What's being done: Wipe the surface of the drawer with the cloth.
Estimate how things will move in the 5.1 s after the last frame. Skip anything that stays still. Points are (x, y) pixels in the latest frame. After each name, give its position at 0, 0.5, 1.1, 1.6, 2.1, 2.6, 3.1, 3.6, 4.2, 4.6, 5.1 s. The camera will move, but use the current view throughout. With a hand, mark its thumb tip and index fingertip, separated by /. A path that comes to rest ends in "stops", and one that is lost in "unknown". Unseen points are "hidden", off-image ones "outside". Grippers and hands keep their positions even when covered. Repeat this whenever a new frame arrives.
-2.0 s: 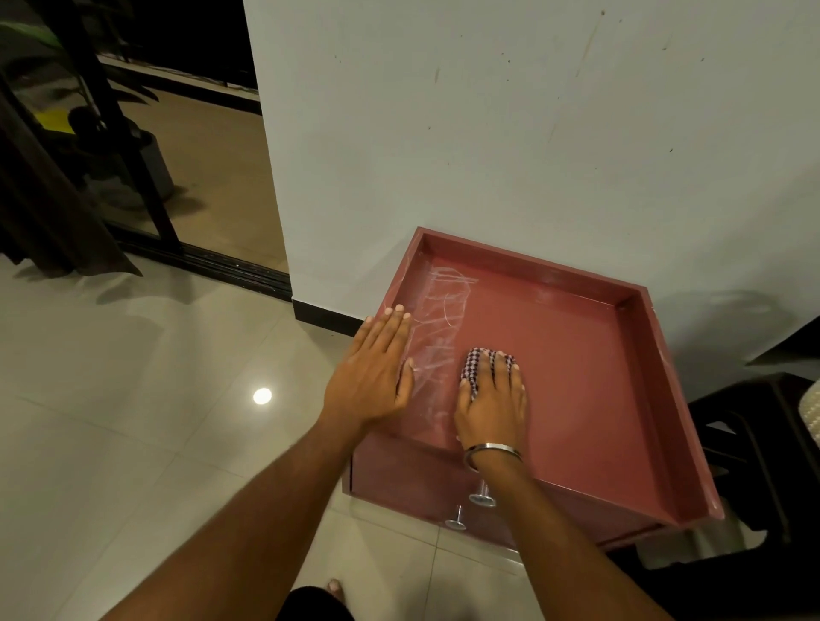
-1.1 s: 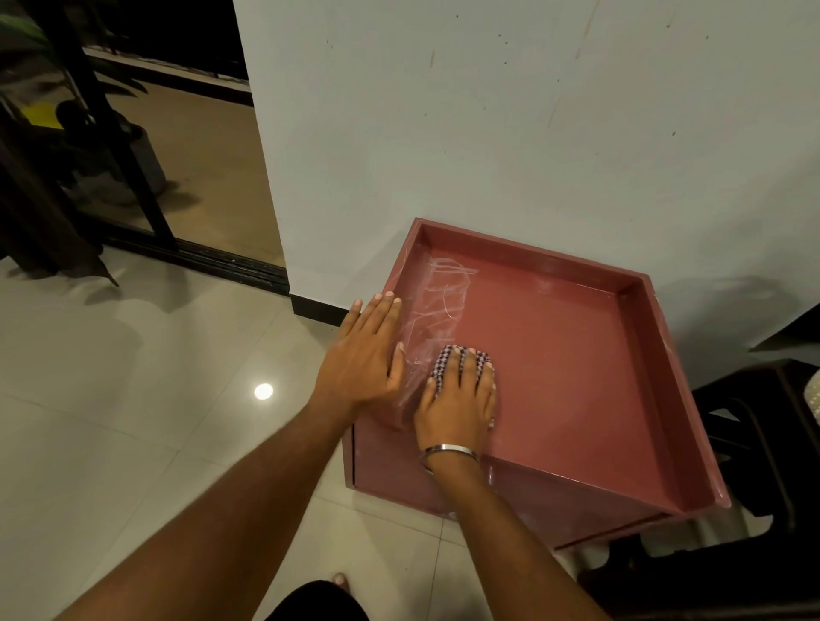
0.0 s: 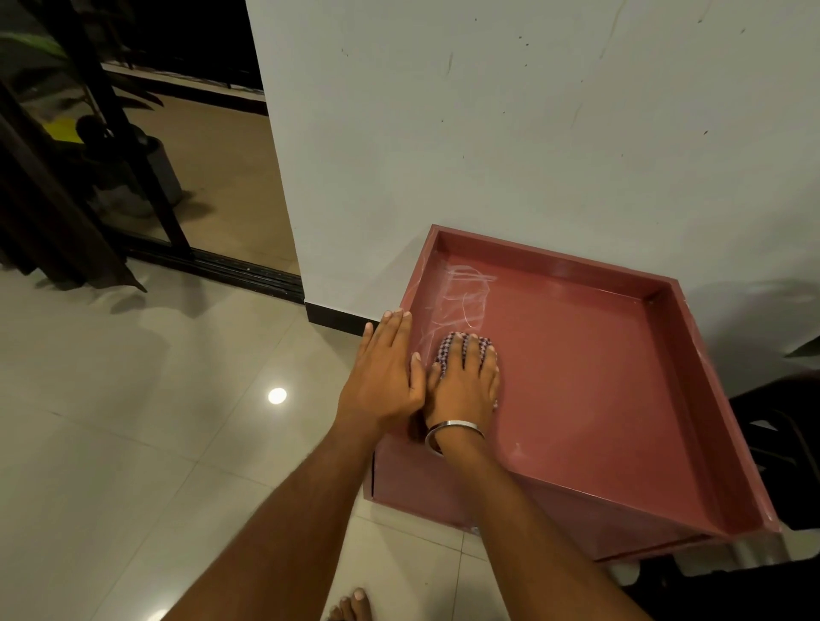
checkered cloth: (461, 351) (476, 340) (465, 323) (478, 314) (486, 303) (485, 292) (486, 285) (468, 275) (464, 267) (445, 263) (449, 267)
right hand: (441, 361)/(461, 333) (458, 349)/(478, 324) (447, 333)/(466, 307) (457, 321)/(476, 298) (471, 313)/(488, 290) (471, 304)/(487, 282) (473, 294)/(488, 273) (460, 285)/(471, 265) (458, 277)/(471, 258) (435, 276)/(445, 253) (432, 276)/(438, 257)

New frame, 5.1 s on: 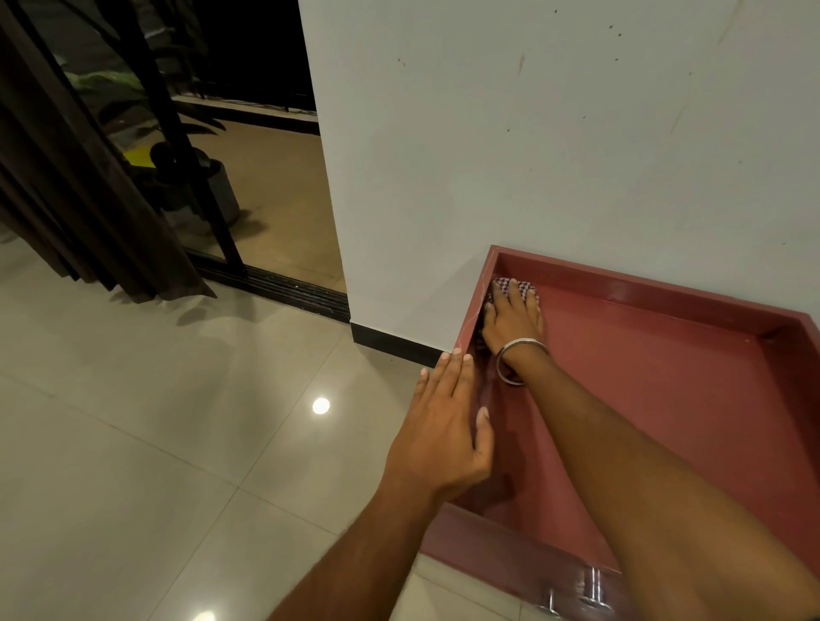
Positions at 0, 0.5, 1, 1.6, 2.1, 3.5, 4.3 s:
checkered cloth: (512, 294) (511, 312) (507, 325) (503, 338) (502, 354) (497, 414) (501, 431)
left hand: (486, 409)/(470, 350) (485, 409)/(470, 350) (477, 418)/(470, 351) (480, 418)/(472, 352) (476, 416)/(468, 353) (473, 401)/(466, 352) (417, 418)/(448, 427)
right hand: (493, 305)/(499, 282) (486, 320)/(496, 297) (479, 333)/(490, 309) (476, 351)/(488, 323) (472, 373)/(484, 341) (433, 445)/(476, 388) (471, 455)/(487, 409)

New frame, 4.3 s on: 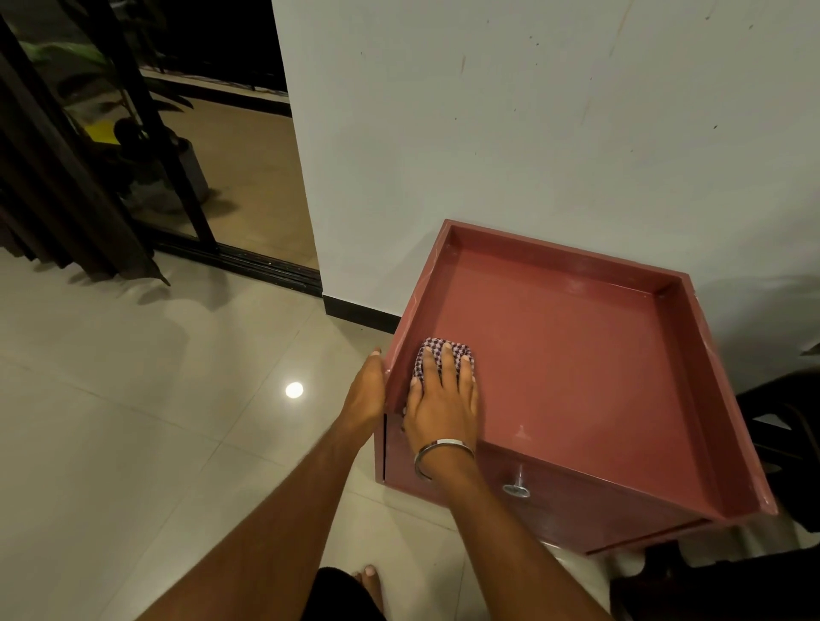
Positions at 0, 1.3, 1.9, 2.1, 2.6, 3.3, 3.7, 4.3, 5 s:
checkered cloth: (443, 360) (425, 362) (427, 351) (391, 358) (387, 333) (405, 295) (411, 281) (419, 266) (428, 244)
left hand: (377, 352)/(403, 359) (372, 377)/(400, 375) (373, 376)/(400, 375) (379, 372)/(411, 373) (377, 348)/(401, 350) (394, 307)/(400, 287) (403, 296)/(396, 275) (421, 305)/(404, 274) (437, 316)/(418, 272)
right hand: (420, 377)/(433, 344) (395, 386)/(409, 351) (433, 361)/(443, 326) (395, 371)/(393, 331) (382, 339)/(381, 310) (396, 305)/(397, 284) (405, 296)/(403, 273) (412, 274)/(416, 251) (423, 250)/(432, 228)

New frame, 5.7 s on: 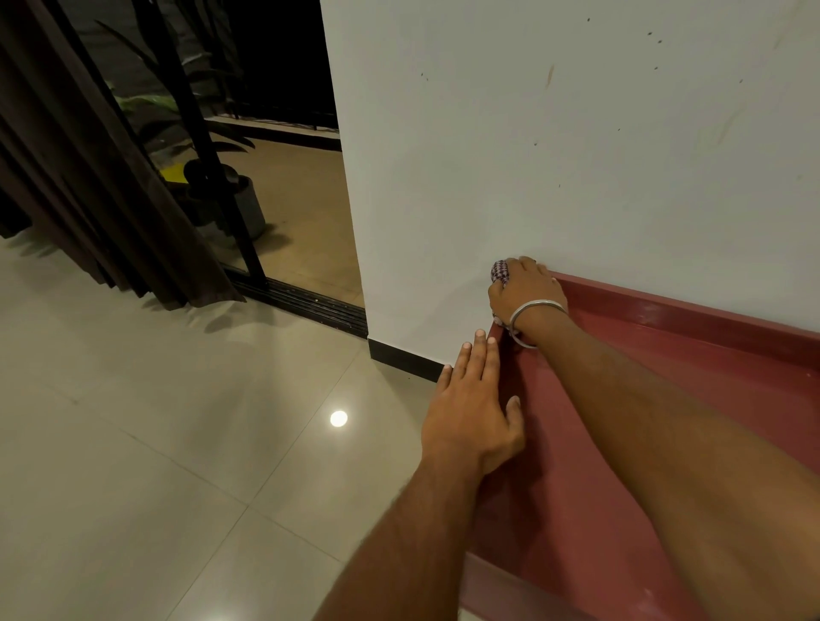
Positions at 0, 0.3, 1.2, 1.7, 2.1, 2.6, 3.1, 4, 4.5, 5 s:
checkered cloth: (504, 275) (516, 269) (594, 288) (630, 297) (657, 305) (716, 318) (792, 336) outside outside outside
right hand: (501, 282)/(513, 263) (521, 293)/(526, 264) (616, 306)/(608, 279) (652, 328)/(646, 286) (685, 325)/(677, 291) (742, 352)/(734, 301) outside outside outside outside

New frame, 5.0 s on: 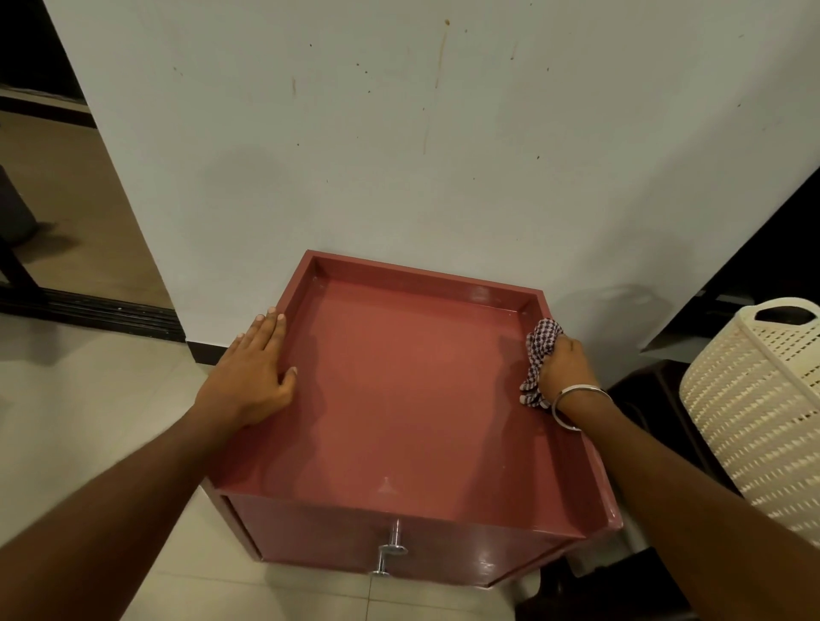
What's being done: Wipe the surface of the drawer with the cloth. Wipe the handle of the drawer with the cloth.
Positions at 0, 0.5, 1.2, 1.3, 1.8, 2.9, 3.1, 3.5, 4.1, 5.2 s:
checkered cloth: (539, 357) (546, 385) (558, 423) (560, 427) (566, 451) (588, 520) (592, 540) (548, 616) (447, 610) (384, 598)
left hand: (293, 366)/(278, 312) (282, 394)/(263, 334) (270, 428)/(248, 362) (269, 432)/(245, 364) (264, 450)/(232, 382) (256, 507)/(211, 427) (252, 520)/(207, 438) (248, 545)/(202, 458) (423, 605)/(422, 587) (387, 607)/(371, 577)
right hand: (552, 363)/(561, 344) (556, 398)/(568, 374) (568, 445)/(583, 406) (570, 449)/(585, 410) (582, 474)/(595, 434) (589, 559)/(615, 500) (597, 575)/(621, 518) outside/(566, 592) (459, 620)/(471, 568) (405, 576)/(412, 565)

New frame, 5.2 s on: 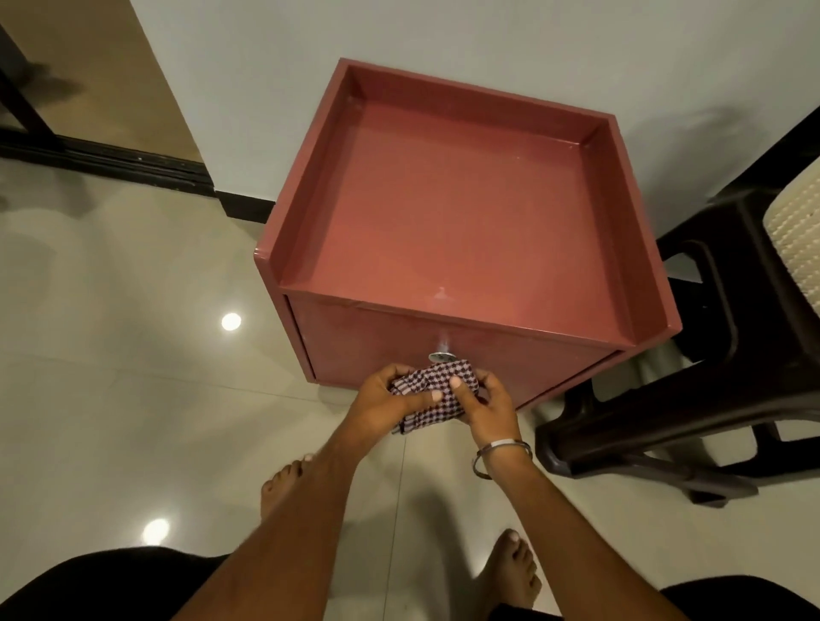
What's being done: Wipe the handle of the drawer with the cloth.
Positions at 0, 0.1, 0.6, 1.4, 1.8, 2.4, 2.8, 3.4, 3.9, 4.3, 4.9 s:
checkered cloth: (434, 393) (435, 387) (431, 380) (432, 385) (428, 388) (427, 387) (430, 387) (429, 375) (429, 386) (426, 408) (421, 426)
left hand: (439, 397)/(421, 378) (437, 385)/(422, 370) (429, 365)/(422, 360) (430, 355)/(440, 366) (425, 361)/(421, 363) (428, 367)/(426, 365) (431, 366)/(426, 364) (428, 351)/(434, 354) (426, 363)/(421, 359) (427, 400)/(416, 388) (408, 420)/(406, 412)
right hand: (454, 378)/(459, 371) (456, 374)/(462, 366) (445, 364)/(459, 359) (447, 358)/(453, 363) (437, 370)/(447, 370) (442, 371)/(449, 371) (446, 366)/(452, 367) (445, 351)/(463, 355) (442, 371)/(461, 370) (440, 399)/(452, 393) (426, 425)/(437, 418)

